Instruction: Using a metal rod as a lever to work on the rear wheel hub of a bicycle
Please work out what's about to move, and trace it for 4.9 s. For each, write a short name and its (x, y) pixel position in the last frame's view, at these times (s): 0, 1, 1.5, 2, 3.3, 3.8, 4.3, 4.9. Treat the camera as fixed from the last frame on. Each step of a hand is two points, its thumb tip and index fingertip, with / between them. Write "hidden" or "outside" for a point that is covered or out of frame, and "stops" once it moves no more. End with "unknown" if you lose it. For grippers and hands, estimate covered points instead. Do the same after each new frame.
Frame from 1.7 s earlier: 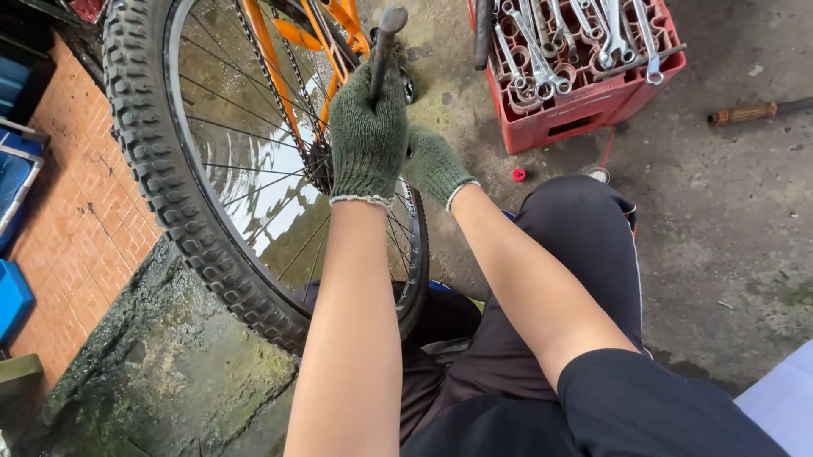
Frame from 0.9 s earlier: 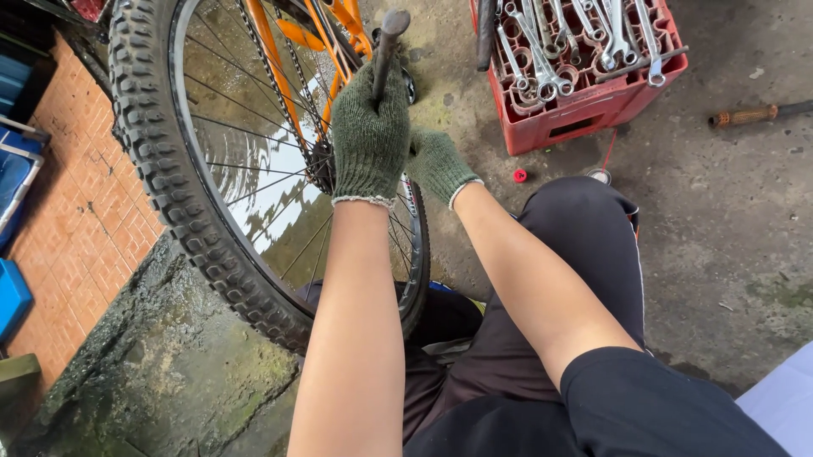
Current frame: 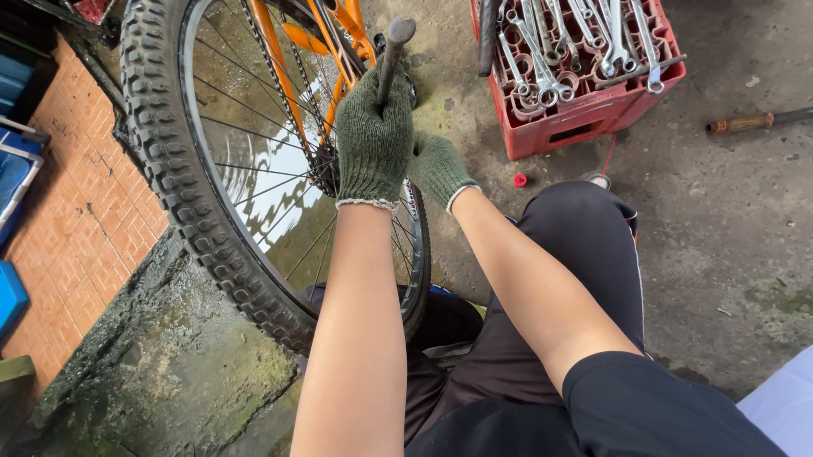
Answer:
left hand: (398, 76)/(411, 85) (396, 79)/(406, 93) (397, 78)/(407, 98) (397, 79)/(408, 95) (397, 78)/(411, 85) (397, 80)/(405, 97) (396, 79)/(412, 76) (400, 82)/(403, 51)

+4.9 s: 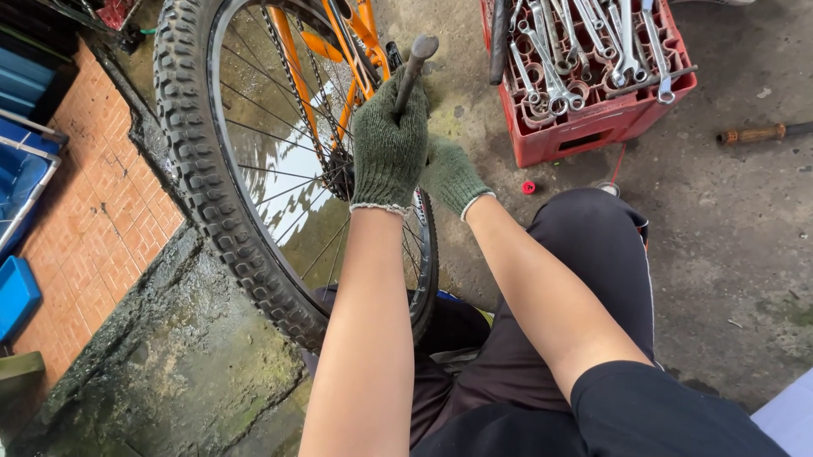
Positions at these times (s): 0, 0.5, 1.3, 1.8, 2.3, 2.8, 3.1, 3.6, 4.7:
left hand: (415, 87)/(419, 57) (416, 90)/(422, 64) (416, 87)/(425, 68) (416, 84)/(425, 67) (415, 83)/(424, 63) (413, 86)/(425, 69) (410, 88)/(421, 64) (410, 86)/(419, 63) (415, 83)/(428, 77)
right hand: (415, 155)/(422, 161) (415, 158)/(420, 160) (418, 149)/(419, 153) (418, 146)/(420, 152) (420, 144)/(422, 151) (421, 140)/(422, 149) (419, 140)/(421, 149) (418, 137)/(419, 149) (499, 95)/(490, 84)

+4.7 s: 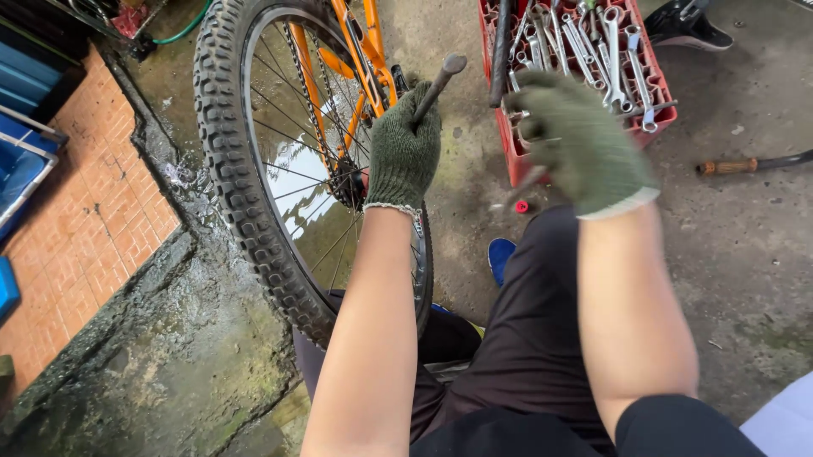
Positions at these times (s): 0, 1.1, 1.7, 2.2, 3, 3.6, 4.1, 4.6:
dark metal rod with flattened end (kickstand): (432, 94) (428, 87) (417, 101) (407, 118) (389, 133) (395, 131) (424, 123) (419, 129)
small silver wrench: hidden (442, 175) (425, 201) (424, 207) (436, 169) (418, 163) hidden hidden
left hand: (428, 100)/(440, 95) (429, 96)/(435, 116) (426, 105)/(430, 116) (412, 126)/(415, 128) (409, 131)/(404, 147) (406, 124)/(382, 125) (397, 172)/(371, 155) (400, 173)/(376, 157)
right hand: (507, 113)/(498, 104) (446, 182)/(436, 173) (420, 191)/(411, 173) (413, 180)/(411, 178) (425, 193)/(424, 170) (403, 162)/(395, 144) (400, 163)/(398, 152) (401, 166)/(404, 154)

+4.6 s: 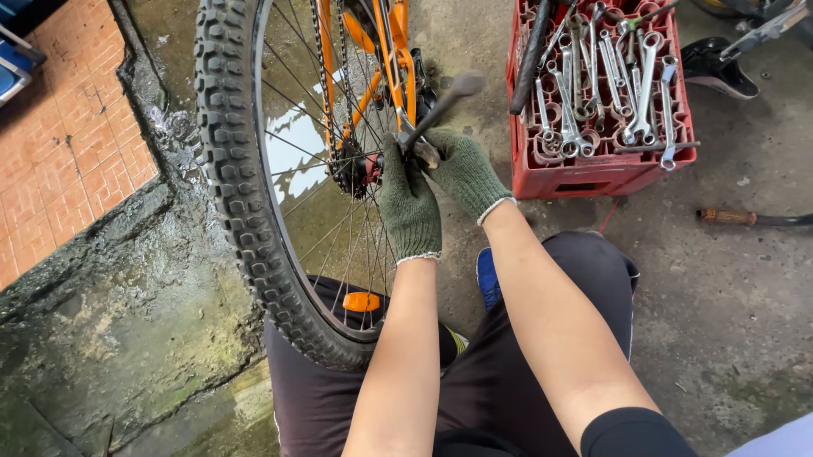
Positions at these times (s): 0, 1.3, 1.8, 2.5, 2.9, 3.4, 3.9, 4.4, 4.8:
dark metal rod with flattened end (kickstand): (436, 114) (427, 124) (421, 125) (445, 117) (447, 109) (436, 110) (438, 109) (441, 109) (453, 108)
right hand: (409, 150)/(414, 138) (432, 180)/(426, 160) (431, 176)/(425, 157) (414, 191)/(418, 178) (425, 154)/(419, 154) (426, 166)/(424, 145) (420, 176)/(417, 153) (418, 165)/(420, 161) (434, 158)/(436, 135)

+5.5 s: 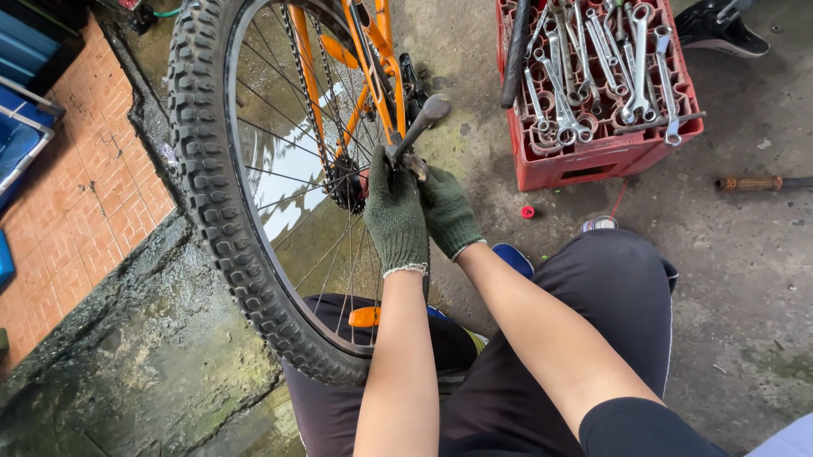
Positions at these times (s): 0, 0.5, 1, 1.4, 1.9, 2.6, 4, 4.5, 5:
dark metal rod with flattened end (kickstand): (417, 129) (427, 125) (436, 121) (412, 130) (428, 134) (432, 134) (433, 137) (432, 136) (441, 135)
right hand: (409, 183)/(405, 165) (404, 187)/(404, 170) (402, 178)/(403, 161) (418, 176)/(419, 152) (408, 177)/(410, 169) (400, 167)/(409, 178) (412, 177)/(407, 164) (407, 170)/(413, 167) (417, 155)/(425, 150)

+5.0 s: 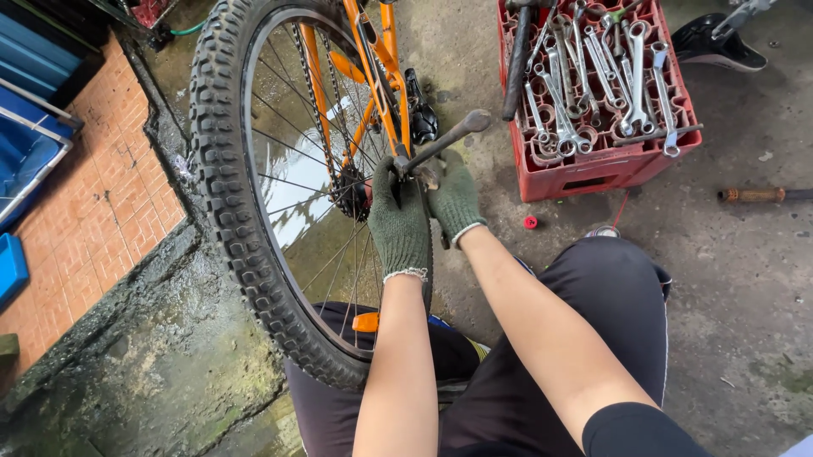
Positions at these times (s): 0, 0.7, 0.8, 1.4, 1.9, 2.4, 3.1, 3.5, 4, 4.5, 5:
dark metal rod with flattened end (kickstand): (443, 142) (436, 156) (436, 158) (431, 158) (428, 159) (437, 161) (427, 151) stops
right hand: (421, 163)/(428, 158) (413, 181)/(411, 169) (413, 186)/(408, 173) (404, 185)/(408, 176) (433, 176)/(433, 170) (412, 181)/(410, 168) (408, 165)/(412, 168) (426, 175)/(420, 161) (406, 185)/(404, 170) (400, 178)/(396, 164) (408, 179)/(413, 181)

